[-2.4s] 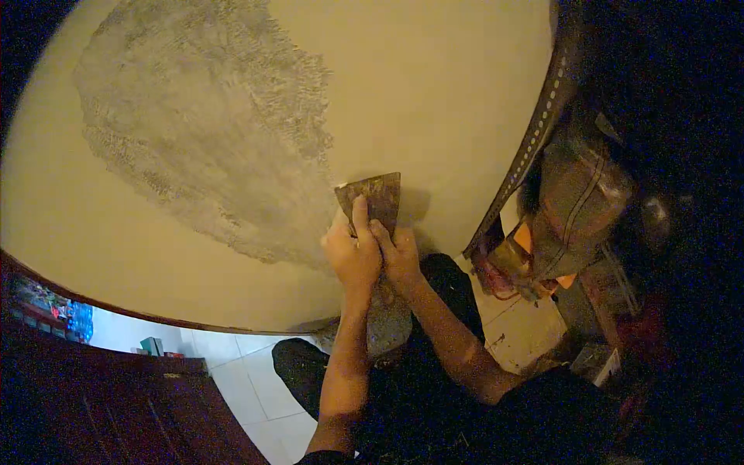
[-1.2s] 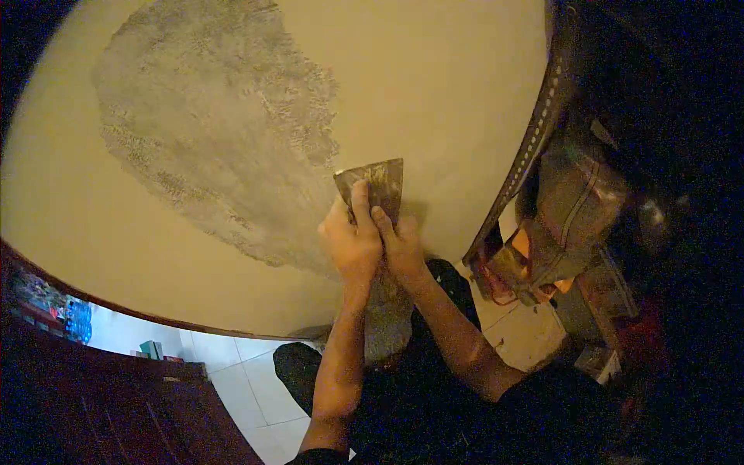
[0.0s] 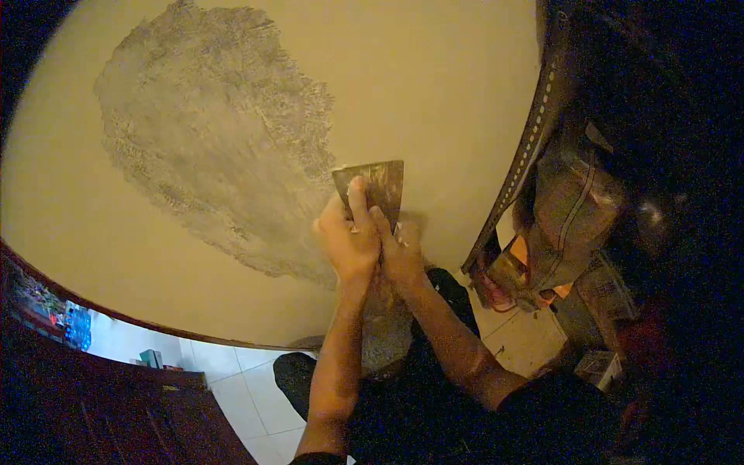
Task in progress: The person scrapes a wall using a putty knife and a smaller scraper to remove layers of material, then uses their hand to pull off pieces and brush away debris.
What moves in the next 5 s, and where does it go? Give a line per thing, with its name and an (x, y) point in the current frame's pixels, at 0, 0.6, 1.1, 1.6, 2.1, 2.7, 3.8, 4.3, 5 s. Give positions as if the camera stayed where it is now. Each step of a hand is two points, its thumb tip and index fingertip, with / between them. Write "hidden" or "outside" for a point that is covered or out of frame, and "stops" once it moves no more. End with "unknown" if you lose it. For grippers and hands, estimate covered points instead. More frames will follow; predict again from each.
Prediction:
wide metal putty knife: (375, 201) (371, 194) (373, 194) (382, 204) (379, 195) (377, 179) (385, 281) (368, 294) (324, 275)
left hand: (357, 183)/(362, 195) (354, 181)/(358, 191) (353, 177)/(355, 190) (359, 186)/(364, 196) (355, 179)/(361, 185) (364, 185)/(365, 189) (375, 333)/(362, 318) (360, 315)/(361, 326) (347, 303)/(309, 288)
right hand: (376, 212)/(379, 236) (368, 206)/(362, 226) (369, 206)/(367, 235) (376, 213)/(375, 242) (378, 205)/(376, 224) (373, 200)/(380, 217) (398, 309)/(403, 329) (385, 327)/(391, 339) (365, 282)/(363, 271)

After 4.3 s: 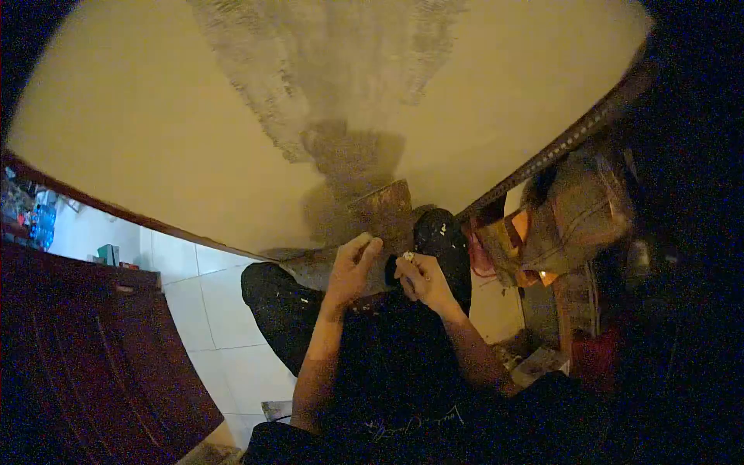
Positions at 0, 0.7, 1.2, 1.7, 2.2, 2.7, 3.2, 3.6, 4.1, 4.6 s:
wide metal putty knife: (389, 220) (364, 186) (332, 182) (346, 178) (352, 176) (346, 186) (344, 185) (357, 192) (344, 193) (345, 198)
left hand: (378, 242)/(374, 254) (382, 226)/(342, 196) (388, 208)/(330, 178) (388, 212)/(339, 174) (394, 213)/(341, 174) (388, 216)/(336, 183) (386, 217)/(335, 185) (394, 225)/(347, 190) (389, 227)/(342, 195) (392, 229)/(350, 200)
right hand: (400, 262)/(401, 276) (417, 207)/(419, 194) (379, 199)/(375, 181) (390, 202)/(391, 184) (394, 204)/(397, 184) (389, 208)/(391, 191) (380, 213)/(380, 194) (384, 214)/(388, 195) (383, 213)/(379, 196) (381, 215)/(379, 200)

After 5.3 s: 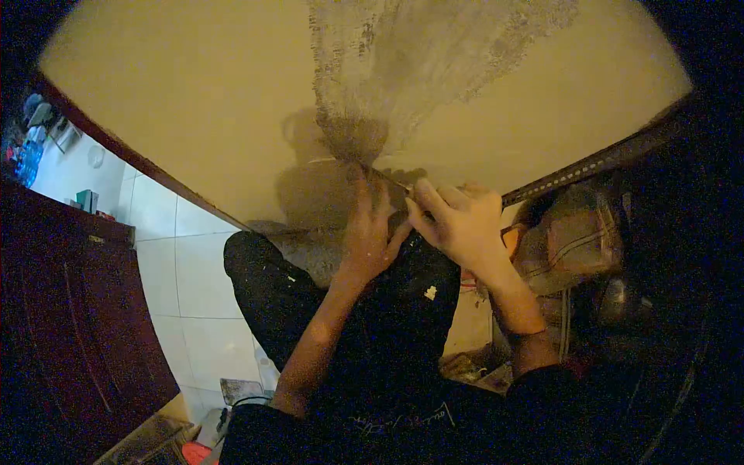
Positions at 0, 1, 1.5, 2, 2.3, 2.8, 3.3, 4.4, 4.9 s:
wide metal putty knife: (385, 178) (390, 173) (391, 180) (393, 186) (395, 186) (387, 188) (381, 185) (381, 195) (369, 194)
left hand: (407, 223)/(379, 181) (408, 219)/(366, 174) (420, 209)/(376, 167) (414, 219)/(383, 180) (414, 222)/(384, 183) (412, 222)/(374, 183) (406, 221)/(371, 182) (404, 235)/(371, 193) (393, 229)/(358, 190)
right hand: (417, 203)/(420, 188) (426, 200)/(431, 188) (423, 205)/(425, 190) (421, 208)/(425, 197) (425, 207)/(429, 197) (415, 210)/(419, 197) (409, 209)/(414, 197) (408, 220)/(412, 210) (397, 214)/(402, 206)

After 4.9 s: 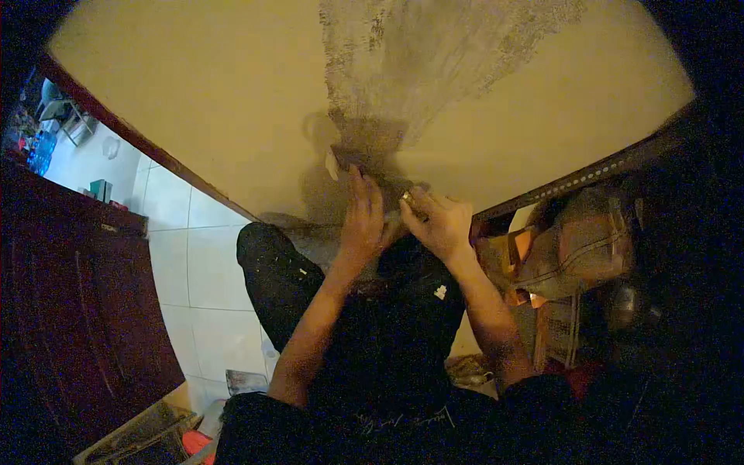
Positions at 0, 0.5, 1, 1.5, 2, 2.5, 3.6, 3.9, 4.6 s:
wide metal putty knife: (382, 183) (389, 184) (372, 186) (378, 191) (378, 180) (380, 179) (378, 173) (379, 169) (379, 163)
left hand: (406, 218)/(371, 178) (406, 218)/(378, 179) (397, 219)/(364, 183) (393, 223)/(368, 186) (368, 193)/(364, 187) (369, 177)/(369, 191) (365, 168)/(367, 186) (364, 163)/(370, 182) (362, 157)/(372, 166)
right hand: (409, 202)/(415, 194) (416, 207)/(421, 198) (397, 209)/(402, 201) (402, 214)/(409, 208) (399, 218)/(406, 213) (388, 215)/(396, 217) (389, 202)/(399, 205) (393, 203)/(401, 208) (395, 199)/(403, 203)

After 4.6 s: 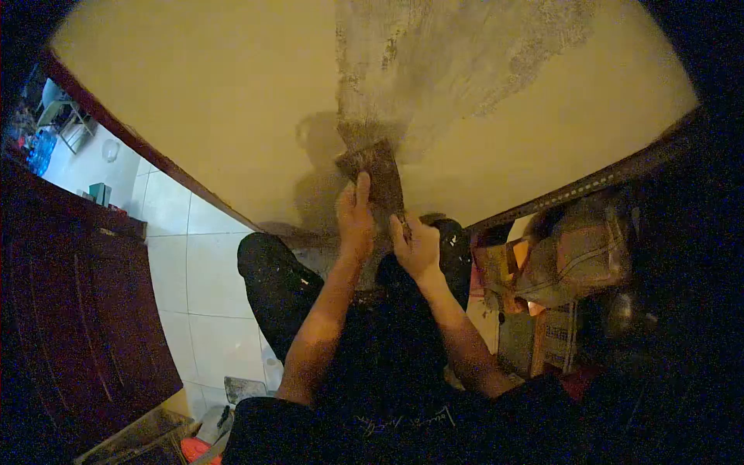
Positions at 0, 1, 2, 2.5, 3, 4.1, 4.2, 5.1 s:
wide metal putty knife: (379, 181) (379, 173) (388, 177) (390, 180) (383, 171) (373, 175) (372, 169) (367, 170)
left hand: (361, 175)/(371, 183) (365, 162)/(370, 184) (378, 173)/(376, 166) (385, 170)/(377, 166) (371, 159)/(370, 161) (363, 161)/(357, 153) (357, 154)/(358, 147) (359, 169)/(361, 171)

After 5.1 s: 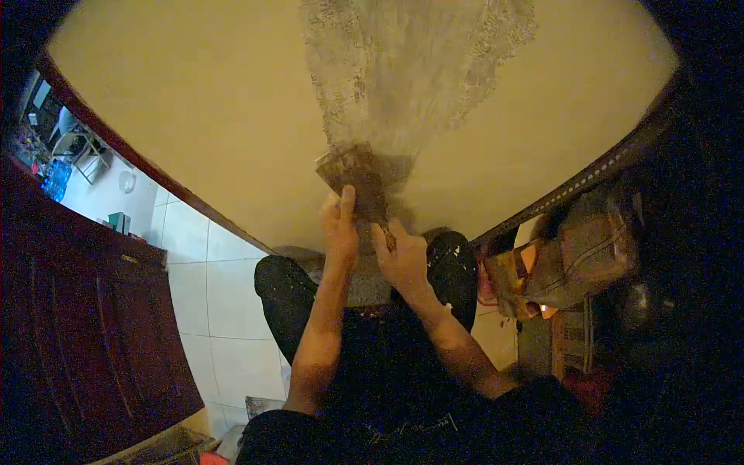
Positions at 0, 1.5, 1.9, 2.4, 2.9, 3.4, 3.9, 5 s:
wide metal putty knife: (362, 189) (363, 181) (358, 173) (349, 148) (330, 112) (355, 158) (331, 129) (313, 79)
left hand: (354, 189)/(358, 191) (349, 169)/(353, 179) (342, 163)/(349, 172) (322, 137)/(333, 145) (313, 102)/(317, 128) (333, 144)/(344, 157) (299, 109)/(319, 116) (291, 65)/(305, 72)
right hand: (377, 228)/(389, 238) (374, 218)/(385, 229) (366, 213)/(381, 225) (362, 197)/(377, 207) (348, 171)/(363, 182) (369, 225)/(377, 205) (347, 203)/(356, 185) (347, 155)/(352, 141)

